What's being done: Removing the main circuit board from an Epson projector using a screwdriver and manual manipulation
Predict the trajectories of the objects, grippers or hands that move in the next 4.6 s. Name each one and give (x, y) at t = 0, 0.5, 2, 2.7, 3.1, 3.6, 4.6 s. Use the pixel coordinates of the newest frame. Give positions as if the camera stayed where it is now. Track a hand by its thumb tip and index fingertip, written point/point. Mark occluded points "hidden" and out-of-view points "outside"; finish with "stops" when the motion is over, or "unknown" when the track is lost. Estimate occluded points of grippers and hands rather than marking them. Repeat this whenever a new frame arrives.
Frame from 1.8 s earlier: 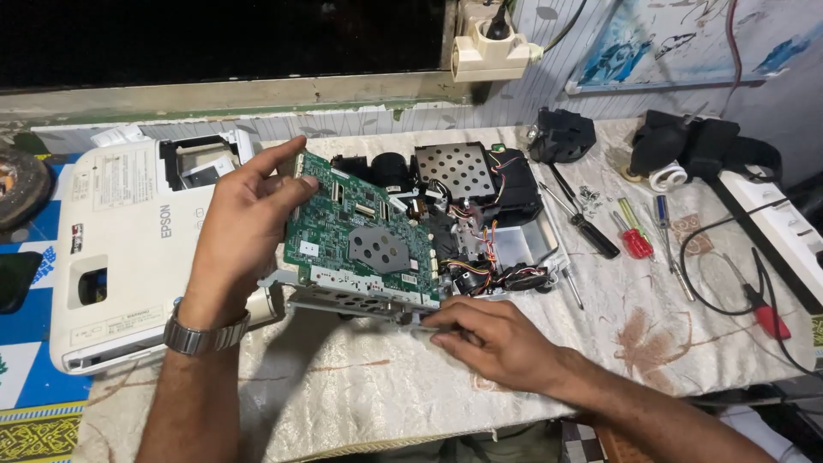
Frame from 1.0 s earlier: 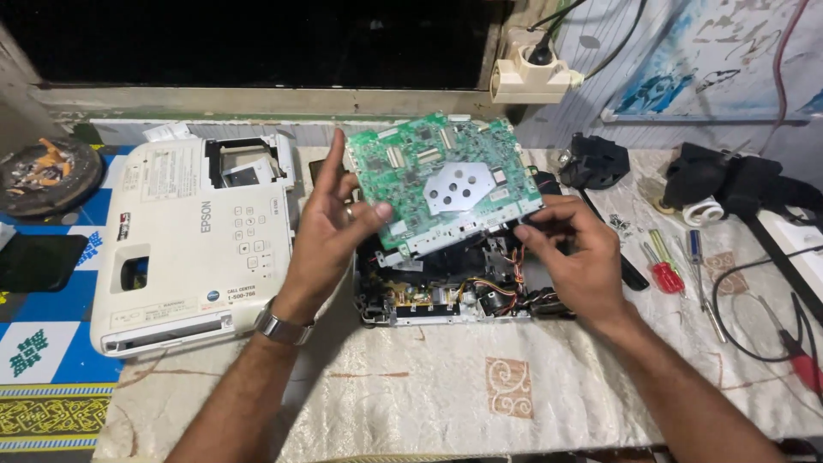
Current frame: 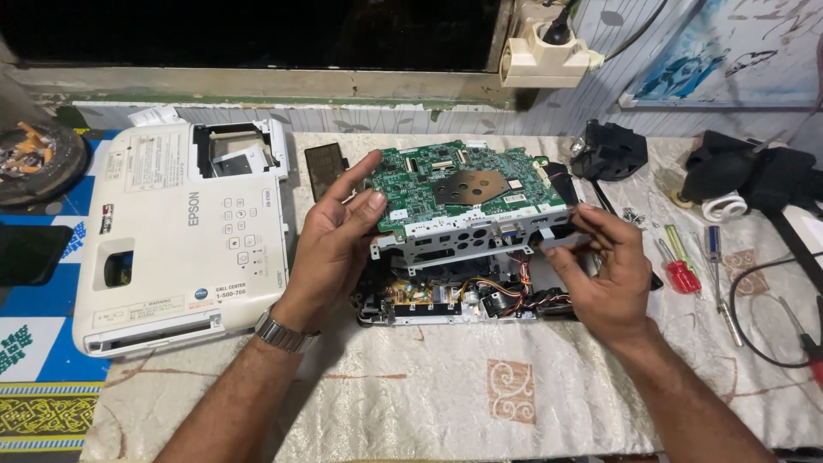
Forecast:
green circuit board with metal bracket: (463, 195) (460, 177) (391, 157) (388, 156) (389, 156) (379, 159) (376, 164)
black-handled screwdriver: (653, 279) (653, 279) (627, 203) (466, 259) (462, 263) (468, 259) (478, 249)
left hand: (378, 204)/(371, 159) (395, 220)/(370, 148) (352, 208)/(309, 179) (361, 216)/(317, 179) (360, 214)/(344, 177) (384, 227)/(372, 207) (392, 245)/(390, 215)
right hand: (554, 244)/(585, 208) (542, 256)/(569, 200) (640, 206)/(638, 188) (497, 260)/(476, 231) (497, 266)/(476, 234) (503, 250)/(486, 225) (510, 235)/(508, 214)

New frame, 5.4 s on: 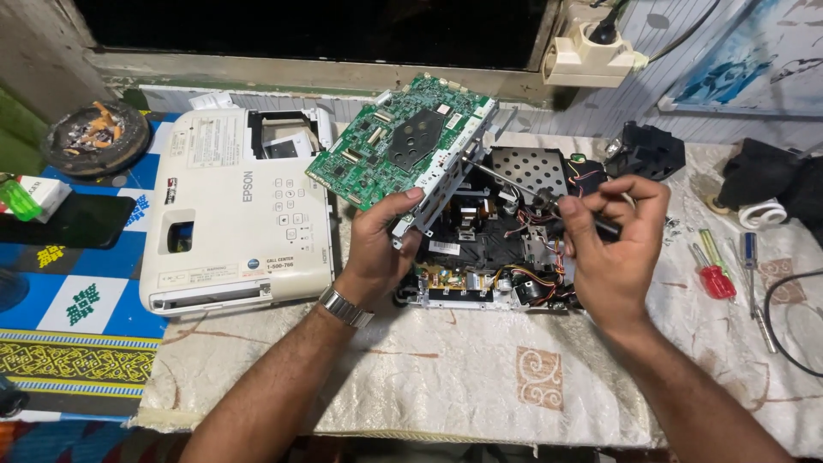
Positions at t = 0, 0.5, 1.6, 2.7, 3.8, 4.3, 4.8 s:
black-handled screwdriver: (547, 199) (549, 194) (551, 191) (550, 190) (737, 275) (739, 286) (748, 286)
left hand: (418, 195)/(418, 201) (427, 207)/(426, 201) (431, 203)/(450, 191) (430, 200)/(445, 187) (426, 237)/(430, 212) (435, 226)/(449, 214) (429, 237)/(443, 208)
right hand: (572, 198)/(608, 184) (624, 186)/(589, 185) (624, 187)/(593, 183) (571, 205)/(586, 190) (735, 292)/(765, 293) (742, 304)/(764, 300) (747, 297)/(766, 300)

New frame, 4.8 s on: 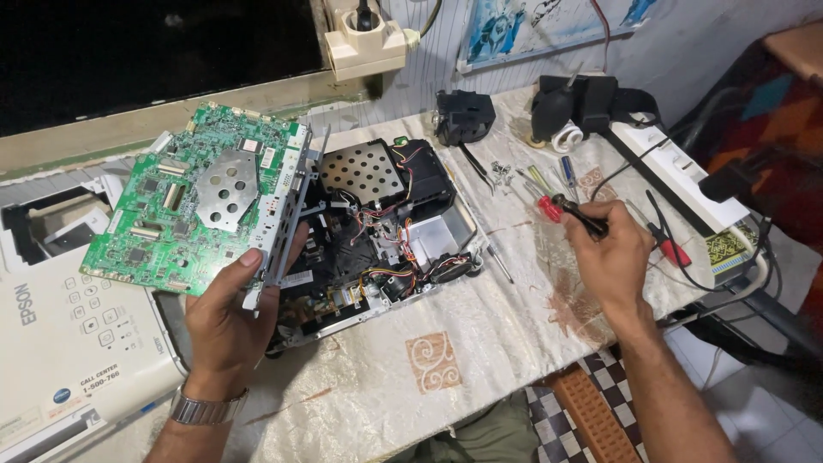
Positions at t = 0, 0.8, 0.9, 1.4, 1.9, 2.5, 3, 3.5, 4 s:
green circuit board with metal bracket: (207, 199) (222, 201) (228, 197) (238, 196) (240, 195) (237, 187) (221, 194) stops
black-handled screwdriver: (566, 206) (445, 237) (419, 246) (397, 221) (403, 223) (401, 219) (412, 190) (399, 183) (400, 186)
left hand: (265, 276)/(255, 246) (252, 245)/(273, 238) (254, 257)/(284, 239) (261, 263)/(295, 237) (265, 264)/(303, 237) (267, 263)/(295, 240) (262, 254)/(290, 232) (255, 253)/(294, 234) (262, 254)/(296, 235)
right hand: (568, 216)/(581, 213) (480, 255)/(453, 231) (436, 257)/(418, 227) (418, 233)/(399, 210) (421, 227)/(403, 212) (404, 241)/(402, 201) (433, 187)/(451, 170) (453, 176)/(435, 163) (448, 170)/(437, 160)

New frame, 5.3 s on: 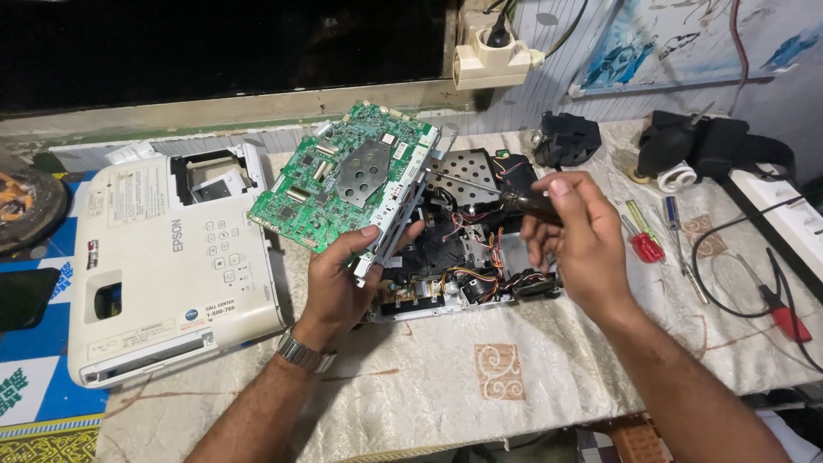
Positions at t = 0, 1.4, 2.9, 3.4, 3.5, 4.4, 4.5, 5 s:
black-handled screwdriver: (511, 199) (521, 193) (641, 286) stops
right hand: (561, 185)/(538, 185) (535, 207)/(557, 199) (598, 229)/(608, 228) (591, 224)/(601, 226) (590, 226)/(601, 228) (594, 222)/(603, 225) (596, 222)/(606, 224) (603, 219)/(606, 219)

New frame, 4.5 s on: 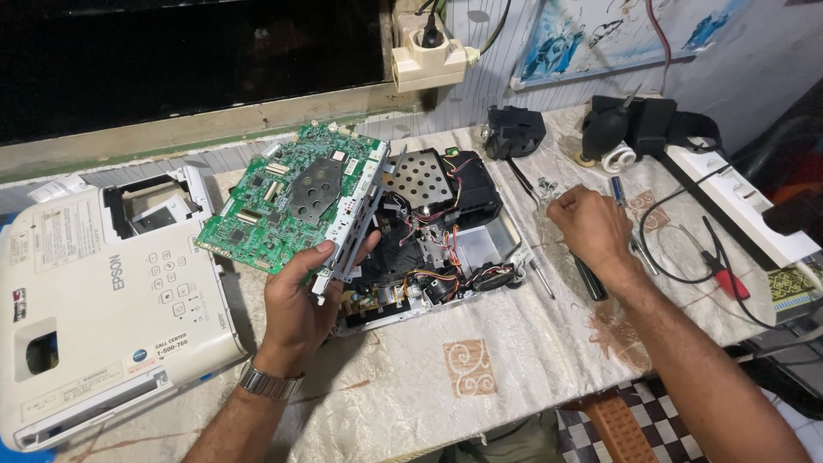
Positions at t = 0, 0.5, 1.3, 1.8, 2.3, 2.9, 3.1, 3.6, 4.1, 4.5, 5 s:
green circuit board with metal bracket: (300, 199) (302, 198) (302, 201) (304, 203) (325, 203) (318, 198) (324, 199) (319, 200) (334, 210) (343, 208) (343, 203)
yellow-handled screwdriver: hidden hidden hidden hidden hidden hidden hidden hidden hidden (567, 153) (539, 145)
left hand: (329, 246)/(352, 235) (332, 246)/(355, 237) (335, 244)/(356, 233) (336, 248)/(354, 238) (339, 255)/(372, 236) (327, 259)/(359, 233) (330, 266)/(352, 236) (317, 249)/(355, 242) (303, 241)/(358, 232) (279, 228)/(293, 218) (314, 237)/(330, 214)
right hand: (549, 208)/(559, 209) (555, 205)/(558, 205) (557, 200)/(550, 204) (558, 203)/(548, 205) (529, 218)/(530, 211) (451, 208)/(444, 166) (474, 196)/(472, 162) (554, 263)/(556, 261) (537, 255)/(532, 257) (579, 203)/(573, 208) (540, 158)/(489, 167)

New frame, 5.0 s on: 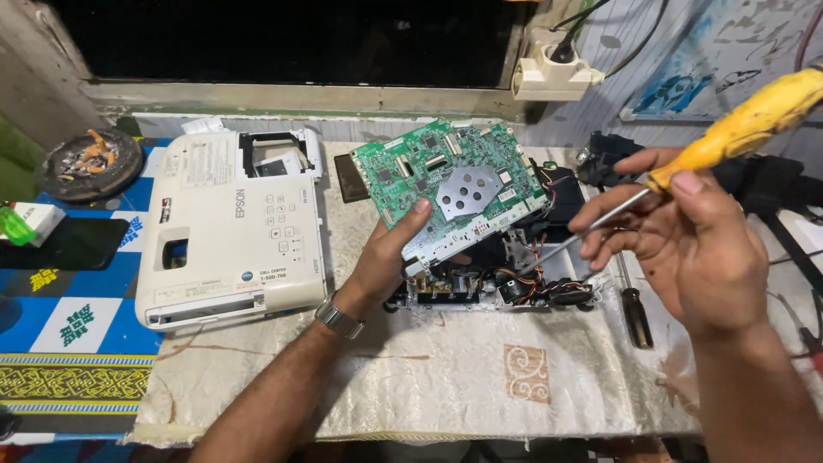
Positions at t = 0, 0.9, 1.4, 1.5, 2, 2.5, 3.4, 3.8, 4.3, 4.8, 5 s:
green circuit board with metal bracket: (450, 189) (418, 173) (416, 170) (415, 170) (408, 163) (405, 161) (388, 154) (365, 145) (354, 140) (353, 142) (348, 136)
yellow-handled screwdriver: (682, 167) (570, 220) (566, 218) (565, 218) (558, 212) (546, 209) (525, 212) (513, 201) (506, 216) stops
left hand: (423, 211)/(430, 197) (417, 199)/(417, 196) (417, 197)/(426, 198) (416, 197)/(425, 196) (410, 191)/(420, 191) (405, 190)/(411, 188) (389, 181)/(401, 180) (381, 182)/(370, 235) (371, 182)/(397, 215) (366, 182)/(385, 186) (363, 179)/(379, 180)
right hand: (678, 179)/(621, 180) (545, 217)/(588, 193) (546, 217)/(586, 193) (542, 217)/(586, 196) (540, 209)/(580, 187) (527, 210)/(565, 186) (506, 236)/(562, 170) (527, 209)/(590, 165) (541, 238)/(534, 210) (560, 220)/(552, 195) (557, 233)/(575, 190)

